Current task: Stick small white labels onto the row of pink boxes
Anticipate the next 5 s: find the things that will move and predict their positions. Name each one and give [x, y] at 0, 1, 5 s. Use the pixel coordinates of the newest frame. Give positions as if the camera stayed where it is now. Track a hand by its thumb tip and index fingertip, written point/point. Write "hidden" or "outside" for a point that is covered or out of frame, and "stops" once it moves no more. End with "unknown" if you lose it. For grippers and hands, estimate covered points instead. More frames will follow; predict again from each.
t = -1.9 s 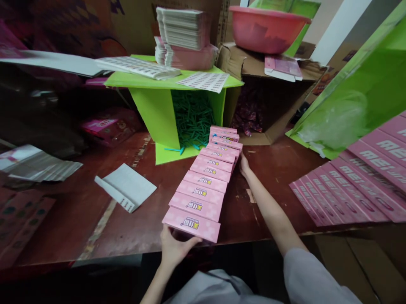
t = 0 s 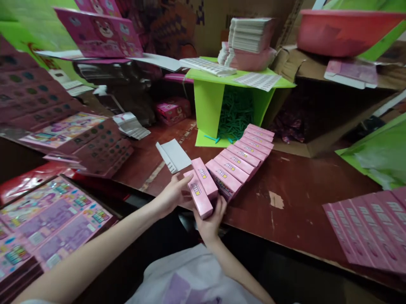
pair of pink boxes: [202, 187] hidden [58, 111]
right hand: [197, 207]/[218, 194] [197, 203]/[200, 190] [280, 209]/[293, 202]

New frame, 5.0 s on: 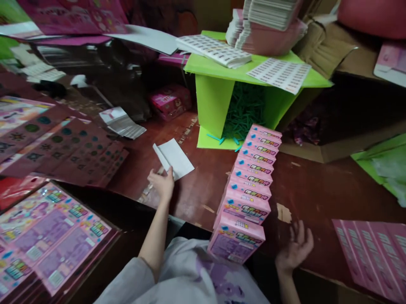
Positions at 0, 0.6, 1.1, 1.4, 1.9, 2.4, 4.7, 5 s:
white label sheet: [173, 159] [176, 141] [204, 198] [277, 137] [329, 191] [298, 233] [244, 182] [262, 260]
left hand: [172, 168]/[155, 168] [150, 154]/[148, 151] unknown
right hand: [296, 240]/[310, 229] [351, 203]/[364, 189] [244, 182]/[245, 167] [324, 180]/[325, 176] [267, 222]/[259, 206] [284, 199]/[279, 206] [260, 200]/[260, 197] [295, 204]/[295, 197]

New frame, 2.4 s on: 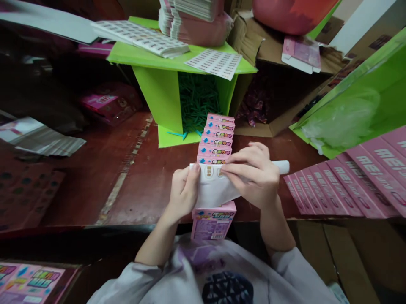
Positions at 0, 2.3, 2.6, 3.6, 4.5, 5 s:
white label sheet: [222, 182] [191, 163] [203, 214] [219, 180] [209, 173] [169, 151]
left hand: [199, 164]/[204, 182] [150, 157]/[154, 162] [155, 160]/[162, 170] [174, 149]/[177, 150] [195, 147]/[198, 152] [129, 146]/[135, 147]
right hand: [223, 165]/[222, 172] [222, 178]/[221, 175] [245, 171]/[244, 166] [244, 170]/[235, 160] [203, 166]/[202, 167] [217, 172]/[217, 171]

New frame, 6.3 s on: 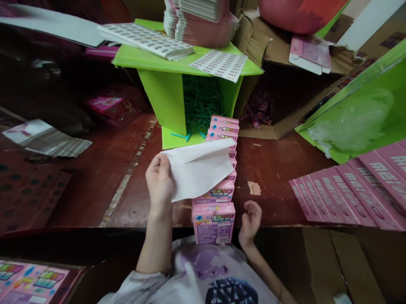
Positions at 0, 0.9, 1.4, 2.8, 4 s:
white label sheet: [198, 169] [195, 118] [207, 159] [216, 170] [211, 173]
left hand: [166, 152]/[171, 157] [175, 158]/[166, 146] [171, 155]/[141, 137] [187, 155]/[182, 149] [180, 154]/[179, 156]
right hand: [246, 209]/[250, 201] [217, 181]/[208, 162] [247, 153]/[250, 154] [250, 155]/[258, 142] [248, 158]/[251, 150]

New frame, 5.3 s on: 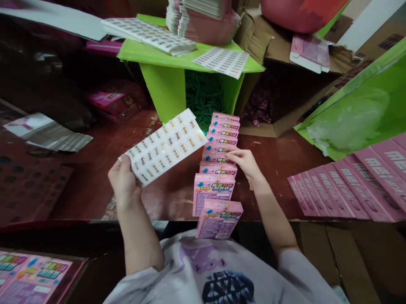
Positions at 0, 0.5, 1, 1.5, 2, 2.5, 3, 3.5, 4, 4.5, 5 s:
white label sheet: [165, 148] [167, 148] [173, 138] [228, 133] [224, 129] [223, 129] [227, 130] [210, 129] [211, 148] [201, 154] [176, 141]
left hand: [125, 155]/[133, 153] [129, 155]/[136, 153] [150, 154]/[157, 151] [200, 143]/[206, 140] [198, 143]/[205, 140] [196, 142]/[204, 139] [196, 144]/[202, 139] [180, 143]/[187, 139] [171, 139]/[177, 143] [159, 136]/[165, 140] [136, 138]/[143, 142]
right hand: [224, 156]/[224, 156] [223, 158]/[220, 153] [226, 157]/[222, 154] [235, 153]/[228, 161] [230, 158]/[225, 154] [225, 155]/[223, 157] [230, 153]/[227, 157] [223, 157]/[220, 154] [245, 133]/[245, 120] [230, 137]/[227, 134] [236, 128]/[234, 130]

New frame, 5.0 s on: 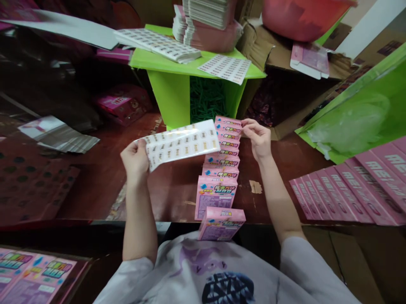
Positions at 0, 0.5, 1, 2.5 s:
white label sheet: [181, 144] [177, 143] [198, 151] [197, 149]
left hand: [143, 140]/[149, 144] [143, 141]/[148, 146] [159, 136]/[165, 139] [160, 133]/[166, 137]
right hand: [239, 131]/[237, 133] [226, 150]/[226, 147] [217, 136]/[216, 130] [208, 135]/[206, 133]

